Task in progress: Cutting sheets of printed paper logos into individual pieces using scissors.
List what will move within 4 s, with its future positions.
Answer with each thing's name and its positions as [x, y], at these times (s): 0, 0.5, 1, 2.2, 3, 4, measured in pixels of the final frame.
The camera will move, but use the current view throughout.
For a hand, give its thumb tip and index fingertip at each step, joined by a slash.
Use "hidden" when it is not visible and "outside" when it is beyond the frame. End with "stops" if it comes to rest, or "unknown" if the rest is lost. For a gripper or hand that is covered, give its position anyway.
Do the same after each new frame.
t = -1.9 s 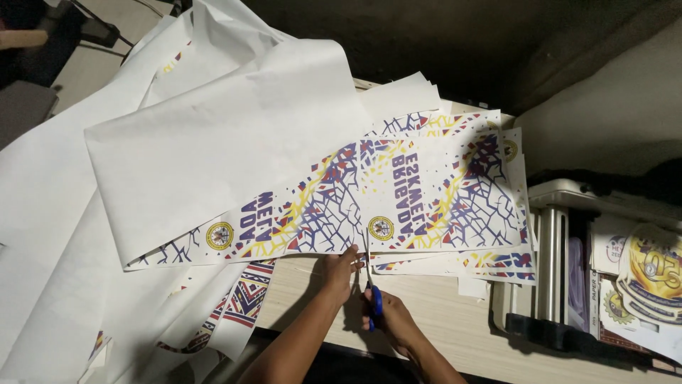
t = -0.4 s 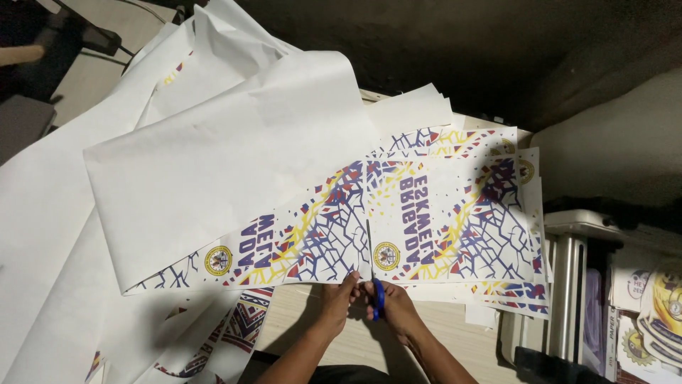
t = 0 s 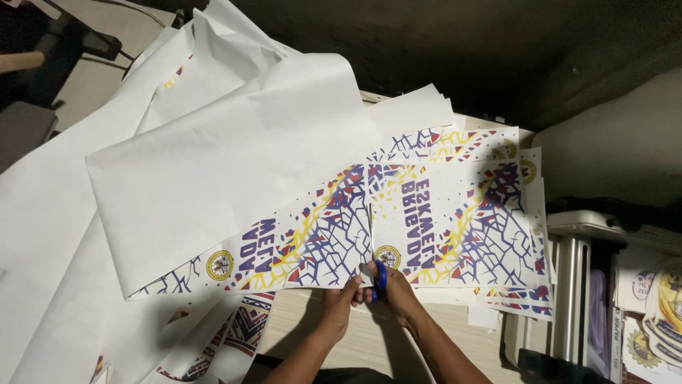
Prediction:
blue-handled scissors: [376, 261] [376, 247] [375, 238] [372, 219] [428, 228] [428, 250]
printed Brigada Eskwela paper sheet: [282, 217] [283, 218] [283, 219] [257, 208] [297, 212] [301, 212]
left hand: [360, 278]/[360, 281] [359, 281]/[360, 285] [359, 283]/[359, 287] [359, 291]/[358, 294] [362, 220]/[358, 189] [377, 211]/[376, 175]
right hand: [372, 262]/[365, 276] [370, 247]/[369, 266] [367, 241]/[363, 250] [361, 227]/[363, 232] [409, 240]/[417, 244] [417, 267]/[417, 266]

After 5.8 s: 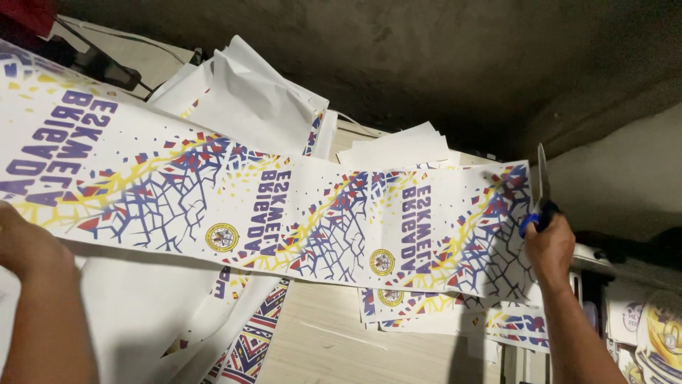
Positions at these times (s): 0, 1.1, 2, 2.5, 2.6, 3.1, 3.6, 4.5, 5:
blue-handled scissors: [542, 201] [363, 335] [363, 327] [365, 321] [365, 316] [367, 304] [370, 293] [374, 268] [374, 256]
printed Brigada Eskwela paper sheet: [261, 213] [262, 215] [261, 215] [261, 219] [261, 218] [261, 221] [261, 222] [261, 230] [260, 231]
left hand: outside/[3, 204] [355, 284]/[356, 286] [349, 286]/[348, 287] [349, 289]/[348, 293] [348, 290]/[346, 295] [348, 293]/[347, 298] [347, 295]/[349, 302] [349, 304]/[349, 306] [348, 307]/[347, 305]
right hand: [528, 226]/[540, 226] [363, 342]/[353, 349] [358, 333]/[351, 340] [358, 328]/[354, 336] [360, 323]/[355, 330] [360, 310]/[354, 319] [362, 296]/[355, 303] [365, 270]/[359, 279] [364, 258]/[359, 266]

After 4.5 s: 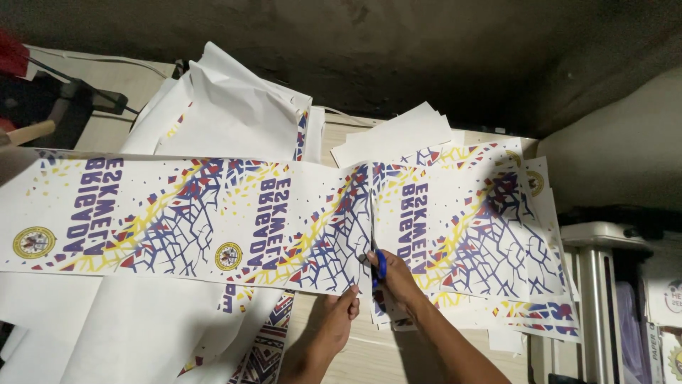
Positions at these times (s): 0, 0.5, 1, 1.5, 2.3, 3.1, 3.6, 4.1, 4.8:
blue-handled scissors: [378, 251] [378, 238] [377, 227] [371, 218] [549, 194] [470, 297] [455, 295] [419, 266] [418, 269]
printed Brigada Eskwela paper sheet: [263, 225] [263, 226] [263, 224] [225, 222] [346, 223] [350, 213] [372, 225] [365, 235] [369, 237]
left hand: [358, 288]/[358, 290] [357, 291]/[357, 289] [358, 290]/[356, 286] [358, 293]/[357, 297] [357, 270]/[366, 268] [360, 251]/[373, 248] [372, 266]/[366, 261] [353, 276]/[348, 271] [356, 287]/[355, 295]
right hand: [369, 253]/[365, 263] [367, 241]/[364, 250] [367, 229]/[364, 238] [358, 227]/[361, 232] [528, 215]/[546, 218] [464, 317]/[457, 311] [439, 314]/[440, 304] [409, 294]/[431, 274] [412, 292]/[432, 269]

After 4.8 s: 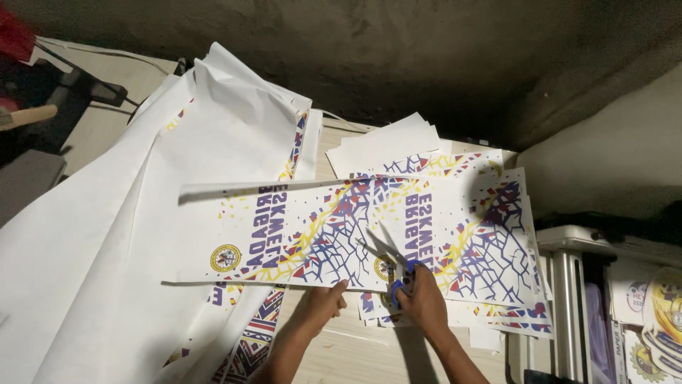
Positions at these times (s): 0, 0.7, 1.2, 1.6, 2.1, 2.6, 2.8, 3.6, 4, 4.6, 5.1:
blue-handled scissors: [404, 267] [400, 351] [373, 326] [372, 327] [373, 307] [375, 292] [375, 291] [377, 263] [374, 257] [374, 233] [374, 225]
left hand: [343, 283]/[342, 292] [351, 277]/[351, 275] [355, 281]/[355, 277] [353, 281]/[355, 281] [354, 284]/[355, 287] [356, 288]/[355, 290] stops
right hand: [397, 289]/[416, 267] [401, 358]/[399, 371] [370, 328]/[364, 341] [367, 334]/[365, 345] [370, 310]/[365, 323] [372, 291]/[364, 306] [370, 295]/[367, 309] [369, 263]/[363, 273] [365, 257]/[362, 266] [366, 234]/[360, 243] [364, 228]/[363, 236]

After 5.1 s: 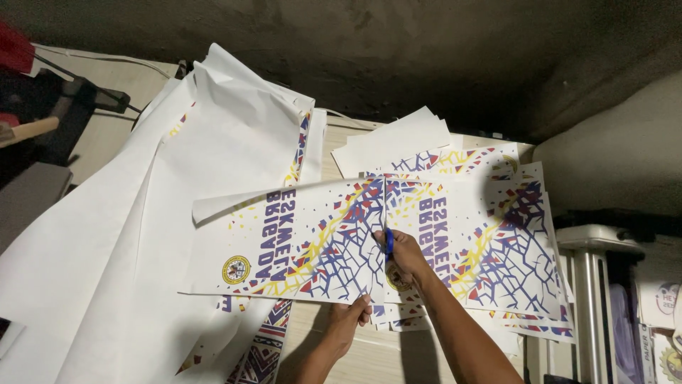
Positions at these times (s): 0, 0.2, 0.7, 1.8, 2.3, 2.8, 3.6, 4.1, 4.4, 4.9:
blue-handled scissors: [387, 228] [386, 225] [540, 208] [444, 248] [427, 342] [379, 335] [378, 327] [375, 310] [370, 291] [368, 279]
printed Brigada Eskwela paper sheet: [357, 241] [295, 243] [403, 240] [442, 225] [437, 228] [435, 231] stops
left hand: [368, 297]/[367, 298] [360, 294]/[361, 294] [308, 278]/[311, 261] [376, 277]/[381, 277] [356, 284]/[356, 274] [360, 288]/[361, 283] [358, 289]/[354, 281] [357, 290]/[353, 281] [357, 291]/[356, 286] [358, 297]/[354, 284]
right hand: [376, 232]/[375, 240] [372, 235]/[376, 238] [515, 229]/[519, 230] [440, 279]/[458, 262] [428, 350]/[426, 361] [376, 336]/[372, 350] [373, 330]/[373, 343] [370, 314]/[369, 326] [368, 293]/[363, 308] [365, 278]/[364, 295]

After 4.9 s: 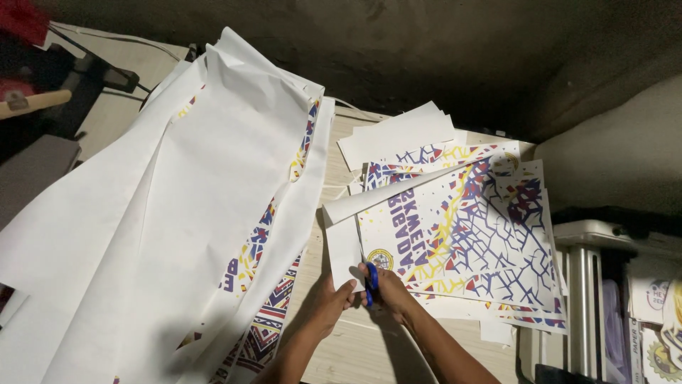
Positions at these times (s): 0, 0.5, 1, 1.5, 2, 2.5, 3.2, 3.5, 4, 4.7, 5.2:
blue-handled scissors: [365, 265] [365, 258] [366, 264] [364, 261] [363, 254] [363, 250] [360, 230] [372, 229] [428, 228] [444, 224] [437, 228]
printed Brigada Eskwela paper sheet: [432, 226] [432, 226] [434, 221] [427, 218] [426, 220] [428, 217] [429, 214] [440, 210] [440, 210] [440, 205] [447, 213]
blank white paper strip: hidden hidden hidden hidden hidden hidden hidden [326, 226] [344, 148] [353, 137] [353, 137]
left hand: [355, 282]/[351, 271] [356, 288]/[354, 278] [336, 214]/[325, 192] [319, 190]/[319, 196] [319, 189]/[320, 192] [319, 187]/[324, 190] [327, 191]/[327, 191] [307, 180]/[310, 176] [365, 110]/[371, 101] [378, 168]/[386, 171] [383, 160]/[390, 152]
right hand: [363, 264]/[361, 280] [356, 259]/[360, 272] [354, 267]/[364, 279] [353, 265]/[360, 275] [354, 257]/[359, 270] [351, 254]/[358, 266] [348, 235]/[353, 245] [360, 247]/[366, 240] [421, 252]/[443, 227] [434, 244]/[460, 224] [432, 248]/[454, 231]

